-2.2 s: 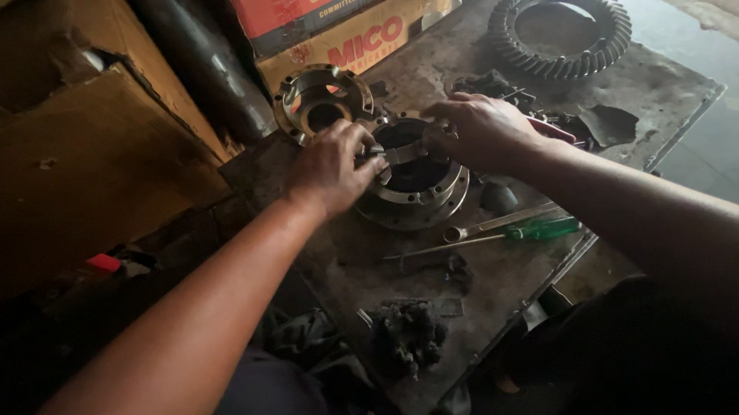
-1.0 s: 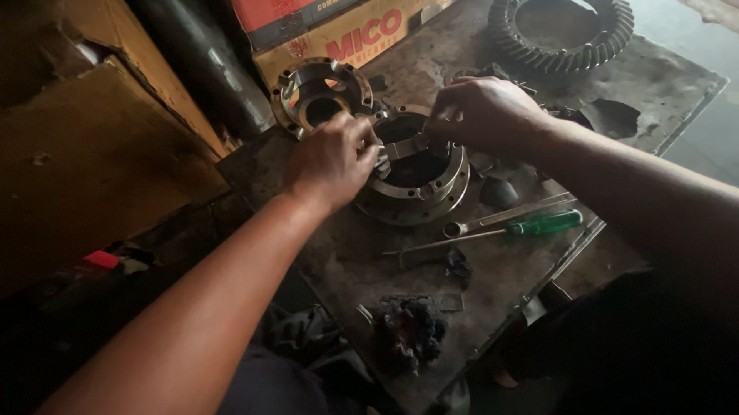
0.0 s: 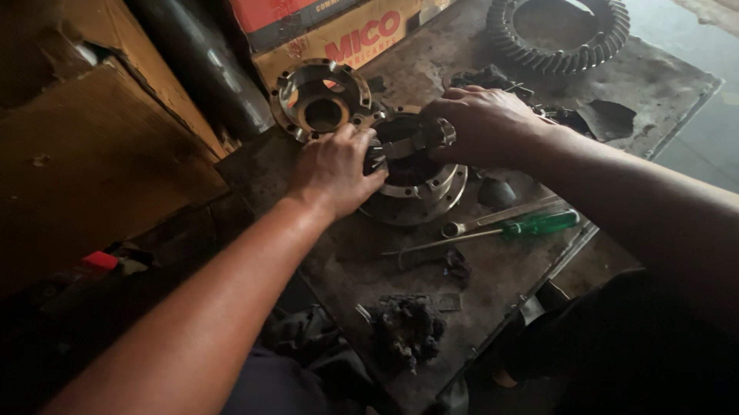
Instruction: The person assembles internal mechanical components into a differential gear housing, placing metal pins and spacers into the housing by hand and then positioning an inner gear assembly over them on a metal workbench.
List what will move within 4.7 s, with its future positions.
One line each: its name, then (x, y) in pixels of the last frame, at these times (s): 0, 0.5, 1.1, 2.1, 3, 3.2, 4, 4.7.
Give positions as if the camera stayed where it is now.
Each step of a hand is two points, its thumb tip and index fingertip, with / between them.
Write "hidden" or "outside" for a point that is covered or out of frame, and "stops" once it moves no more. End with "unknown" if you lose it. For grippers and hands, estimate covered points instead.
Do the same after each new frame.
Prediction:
metal cross pin with two small bevel gears: (403, 146) (401, 146) (400, 146) (390, 152) (386, 154) (385, 150) (387, 150) (387, 159)
left hand: (385, 175)/(370, 134) (382, 175)/(371, 133) (384, 174)/(370, 133) (380, 155)/(361, 124) (374, 178)/(356, 136) (375, 179)/(359, 136) (361, 171)/(357, 148) (363, 173)/(359, 148)
right hand: (435, 158)/(427, 123) (431, 159)/(421, 126) (398, 163)/(383, 130) (376, 152)/(360, 134) (385, 159)/(369, 149) (370, 152)/(366, 131) (373, 160)/(368, 142) (372, 168)/(356, 154)

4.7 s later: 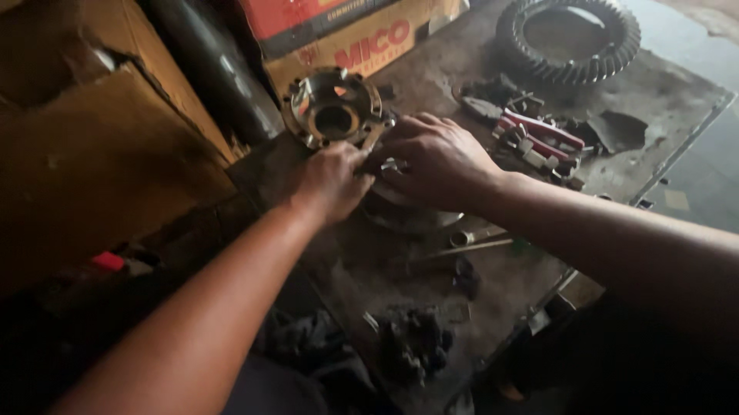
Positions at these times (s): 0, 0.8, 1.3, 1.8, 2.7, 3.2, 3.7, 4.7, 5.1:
metal cross pin with two small bevel gears: (398, 166) (393, 156) (395, 152) (395, 165) (412, 167) (411, 162) stops
left hand: (373, 179)/(369, 155) (369, 168)/(367, 137) (381, 171)/(367, 133) (375, 187)/(362, 150) (360, 178)/(358, 153) (383, 187)/(372, 136) (378, 189)/(371, 146) (386, 189)/(371, 158) (386, 191)/(368, 146)
right hand: (384, 175)/(369, 161) (409, 165)/(394, 150) (408, 166)/(394, 145) (406, 173)/(390, 153) (417, 135)/(414, 93) (459, 139)/(438, 136) (459, 151)/(446, 151) (443, 165)/(418, 132) (448, 173)/(423, 134)

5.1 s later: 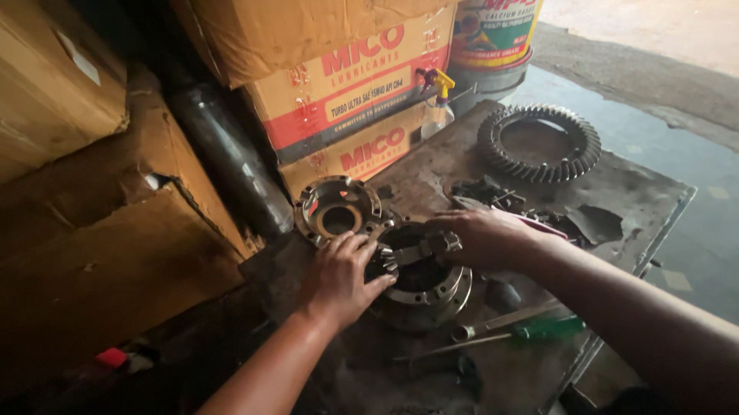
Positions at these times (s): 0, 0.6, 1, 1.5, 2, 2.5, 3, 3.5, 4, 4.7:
left hand: (390, 280)/(372, 238) (395, 282)/(377, 242) (387, 263)/(377, 248) (396, 275)/(384, 248) (394, 270)/(382, 221) (403, 267)/(383, 243) (397, 271)/(384, 229) (398, 259)/(379, 225) (405, 267)/(387, 216) (400, 257)/(369, 233)
right hand: (446, 264)/(421, 227) (434, 246)/(423, 225) (436, 260)/(423, 219) (439, 238)/(436, 217) (444, 252)/(427, 220) (448, 234)/(429, 225) (435, 235)/(430, 213) (431, 244)/(436, 218) (435, 245)/(437, 224) (428, 239)/(440, 225)

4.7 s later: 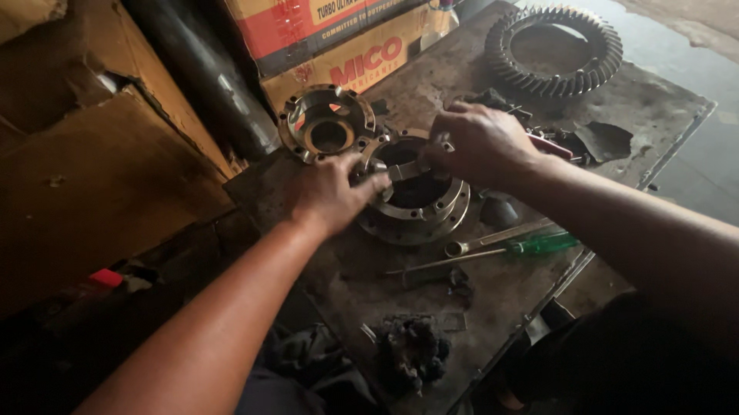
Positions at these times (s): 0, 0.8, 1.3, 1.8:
left hand: (389, 181)/(358, 157) (387, 184)/(356, 164) (380, 172)/(356, 144) (377, 164)/(348, 141)

